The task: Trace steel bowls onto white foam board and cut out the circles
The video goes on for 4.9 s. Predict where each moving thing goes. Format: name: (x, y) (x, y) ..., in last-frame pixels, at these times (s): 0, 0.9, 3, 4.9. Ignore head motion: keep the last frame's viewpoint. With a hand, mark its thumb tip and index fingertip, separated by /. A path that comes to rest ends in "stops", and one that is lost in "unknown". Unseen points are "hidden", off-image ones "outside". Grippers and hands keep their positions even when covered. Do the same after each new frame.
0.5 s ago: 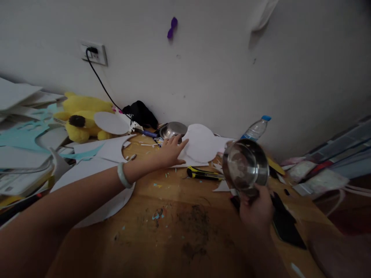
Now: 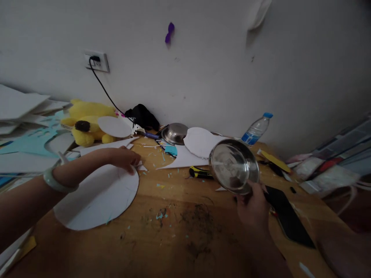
steel bowl: (252, 165) (261, 164) (255, 163) hidden
large white foam circle: (97, 196) (98, 209) (149, 203) (165, 233)
left hand: (130, 172)/(134, 167) (136, 169)/(135, 171) (202, 151)/(200, 147) (162, 185)/(168, 171)

